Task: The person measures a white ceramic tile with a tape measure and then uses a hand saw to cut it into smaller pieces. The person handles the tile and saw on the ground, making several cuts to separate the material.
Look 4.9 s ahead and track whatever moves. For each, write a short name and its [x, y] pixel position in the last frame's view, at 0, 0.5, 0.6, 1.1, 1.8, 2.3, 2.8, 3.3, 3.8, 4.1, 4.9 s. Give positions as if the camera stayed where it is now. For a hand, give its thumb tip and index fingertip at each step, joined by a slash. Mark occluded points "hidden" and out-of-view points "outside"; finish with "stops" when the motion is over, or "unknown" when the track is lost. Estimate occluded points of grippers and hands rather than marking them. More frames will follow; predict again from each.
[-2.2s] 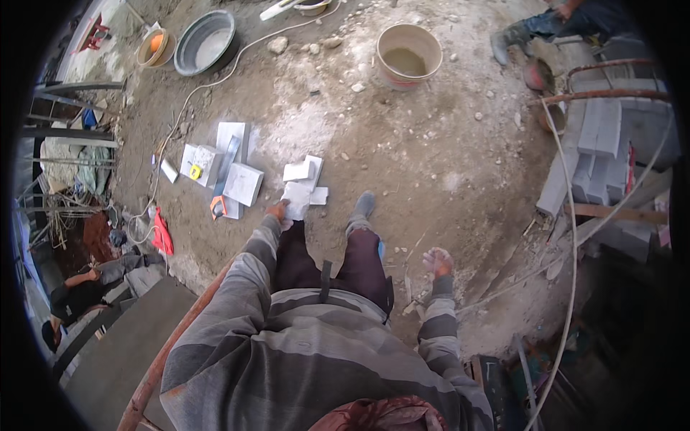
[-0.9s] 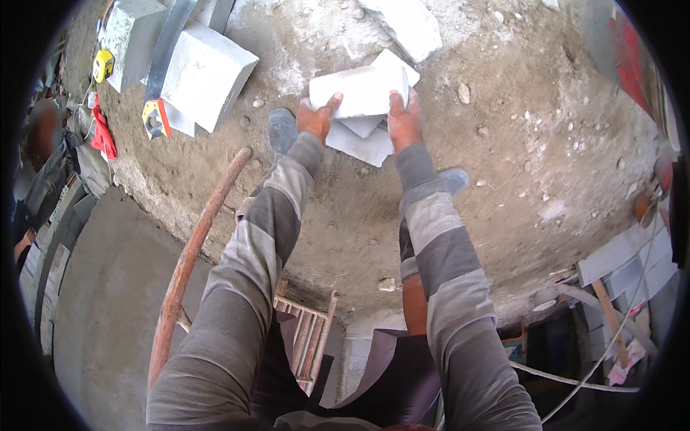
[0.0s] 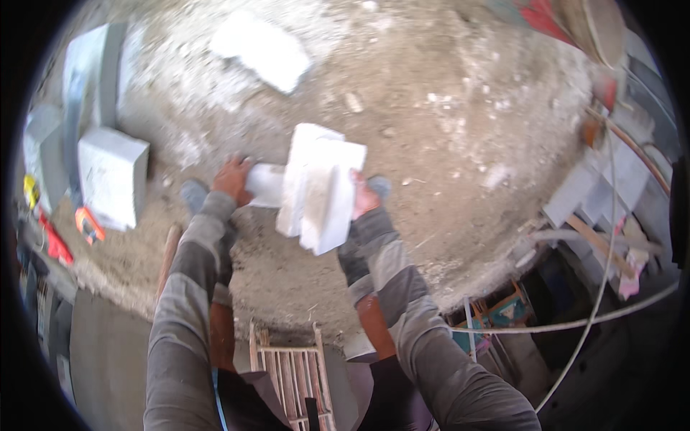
stack of white block offcuts: [321, 189] [443, 264] [474, 280] [572, 313] [630, 202] [622, 141] [596, 114] [595, 93] stops
small white block offcut: [266, 185] [279, 232] [270, 244] [212, 360] [493, 236] [597, 139] [589, 74] stops
left hand: [248, 198]/[248, 163] [253, 248]/[236, 222] [247, 263]/[220, 228] [206, 366]/[136, 331] [481, 191]/[420, 135] [591, 189]/[607, 95] [608, 90]/[600, 64] [604, 99]/[595, 82] [630, 142]/[622, 124] [617, 64]/[604, 49] [591, 60]/[579, 51]
right hand: [350, 169]/[324, 167] [439, 238]/[408, 227] [463, 254]/[433, 240] [556, 298]/[543, 279] [620, 202]/[609, 185] [619, 147]/[608, 136] [599, 112]/[588, 112] [600, 101]/[590, 105] [634, 145]/[622, 126] [620, 207]/[611, 201] [603, 319]/[599, 324]

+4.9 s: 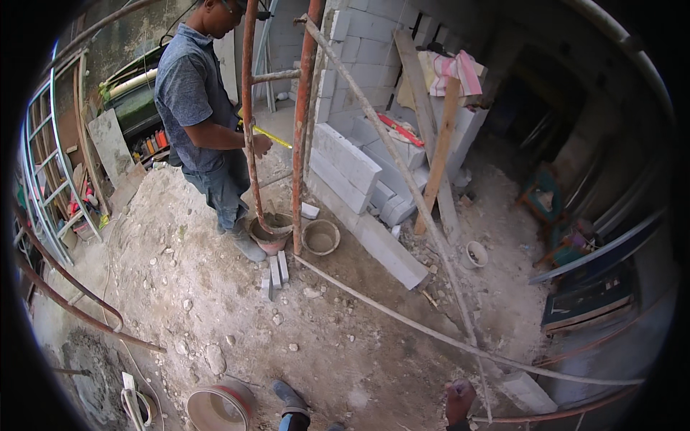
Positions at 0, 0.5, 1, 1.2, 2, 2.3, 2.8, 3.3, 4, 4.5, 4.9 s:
left hand: [251, 422]/[251, 426] [245, 386]/[243, 387] [409, 213]/[413, 195] [423, 168]/[421, 157] [414, 175]/[413, 168] [411, 178]/[411, 172] [411, 179]/[408, 174] [412, 180]/[406, 175] [410, 178]/[405, 180] stops
right hand: [449, 384]/[453, 389] [450, 327]/[467, 311] [446, 336]/[452, 330] [445, 336]/[450, 330] [444, 338]/[449, 332] [442, 335]/[447, 332] [439, 336]/[443, 328] [444, 330]/[448, 324] [433, 338]/[444, 327] stops

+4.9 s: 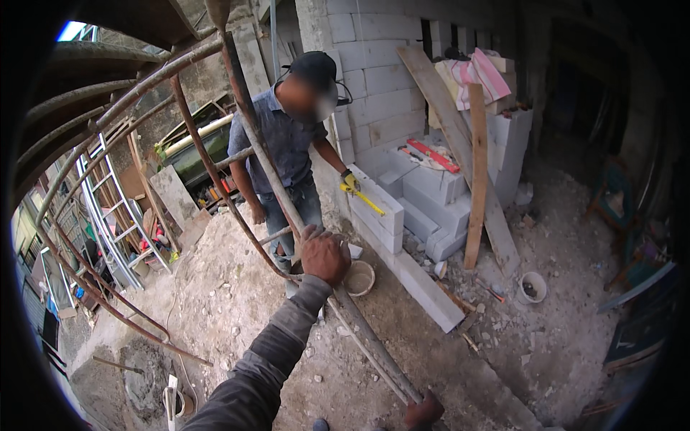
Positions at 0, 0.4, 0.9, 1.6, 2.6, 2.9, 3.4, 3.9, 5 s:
left hand: [343, 242]/[341, 246] [346, 243]/[344, 242] [348, 242]/[346, 239] [349, 290]/[343, 269] unknown
right hand: [409, 400]/[424, 390] [413, 400]/[423, 398] [418, 400]/[424, 399] [432, 395]/[441, 392] [441, 338]/[458, 332] [388, 378]/[403, 367] outside unknown

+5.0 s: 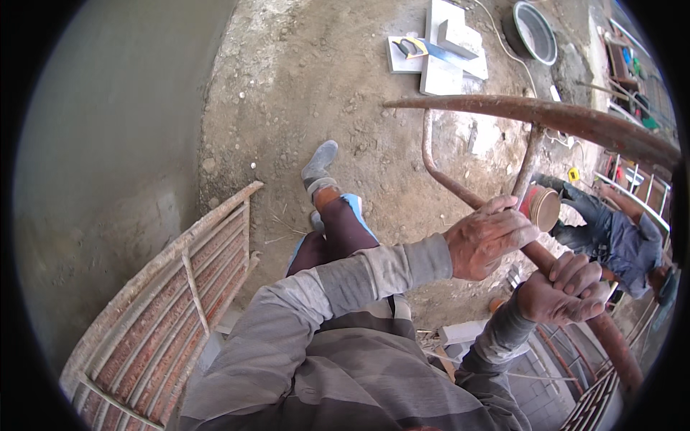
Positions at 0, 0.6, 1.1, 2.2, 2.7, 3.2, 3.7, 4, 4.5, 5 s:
thick white block chunk: [458, 39] [458, 39] [458, 39] [458, 39] [462, 41] [473, 37] [463, 5] stops
hand saw with orange and yellow handle: [433, 51] [433, 51] [433, 51] [433, 51] [433, 51] [433, 51] [439, 56] [432, 57] [447, 18] [454, 21]
long white slab: [443, 65] [443, 65] [443, 65] [443, 65] [443, 65] [443, 65] [442, 49] [438, 49] [446, 50] [446, 50]
left hand: [504, 249]/[533, 232] [329, 41]/[330, 42] outside outside [448, 49]/[469, 40] [485, 40]/[487, 35] [421, 51]/[429, 60] [407, 51]/[409, 57] [431, 25]/[435, 29] [438, 30]/[443, 37]
right hand: [601, 311]/[582, 294] [529, 262]/[517, 257] [380, 8]/[388, 14] outside [433, 69]/[438, 75] [468, 94]/[473, 97] [463, 101]/[465, 105] [451, 105]/[441, 117] [465, 90]/[470, 96] [465, 84]/[466, 89]

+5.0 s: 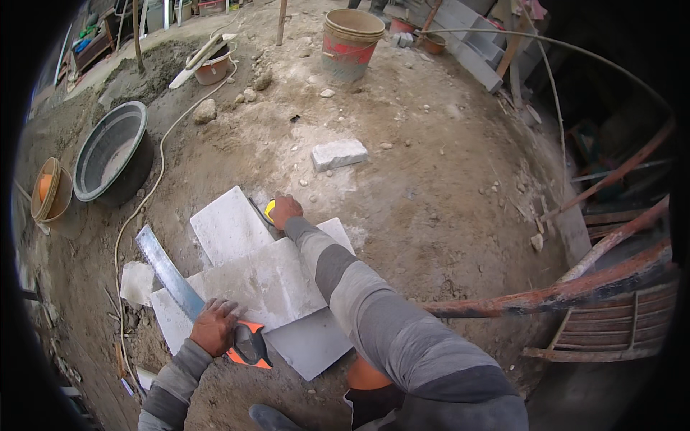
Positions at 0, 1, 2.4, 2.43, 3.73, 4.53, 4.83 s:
yellow tape measure: [274, 211] [275, 217] [371, 206] [367, 209] [376, 213] [358, 212] [357, 212]
left hand: [235, 323]/[243, 309] [256, 217]/[262, 203] [283, 242]/[279, 240] [285, 244]/[280, 242] [290, 234]/[284, 234] stops
right hand: [274, 209]/[278, 203] [267, 211]/[259, 185] [357, 208]/[352, 205] [357, 209]/[353, 207] [367, 214]/[362, 209] [348, 210]/[352, 206] [346, 212]/[352, 206]

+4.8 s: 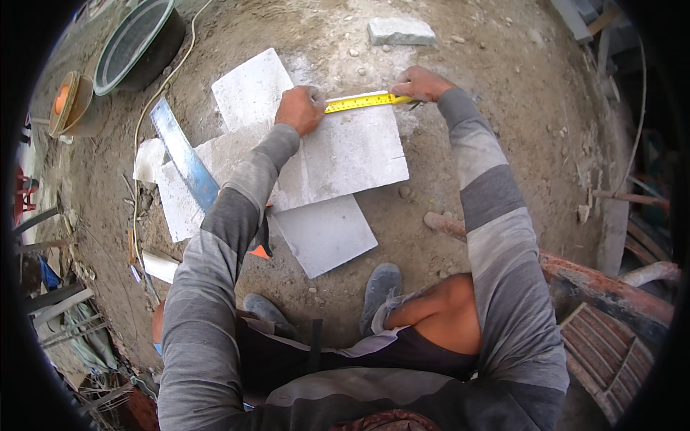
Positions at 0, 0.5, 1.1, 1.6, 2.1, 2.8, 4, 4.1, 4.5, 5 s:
yellow tape measure: [405, 96] [403, 97] [402, 96] [400, 97] [402, 96] [400, 98] [407, 131] [406, 135] [413, 149] [417, 244]
left hand: [323, 105]/[318, 103] [319, 103]/[315, 103] [317, 103]/[313, 105] [313, 101]/[311, 102] [314, 97]/[312, 99] [313, 99]/[310, 99] [328, 131]/[320, 126] [328, 136]/[321, 131] [335, 157]/[328, 152] [377, 244]/[367, 238]
right hand: [392, 92]/[401, 89] [387, 91]/[401, 89] [387, 89]/[400, 89] [385, 89]/[399, 89] [382, 87]/[403, 89] [382, 92]/[400, 88] [392, 124]/[411, 109] [392, 127]/[411, 117] [398, 141]/[416, 127] [403, 241]/[402, 230]

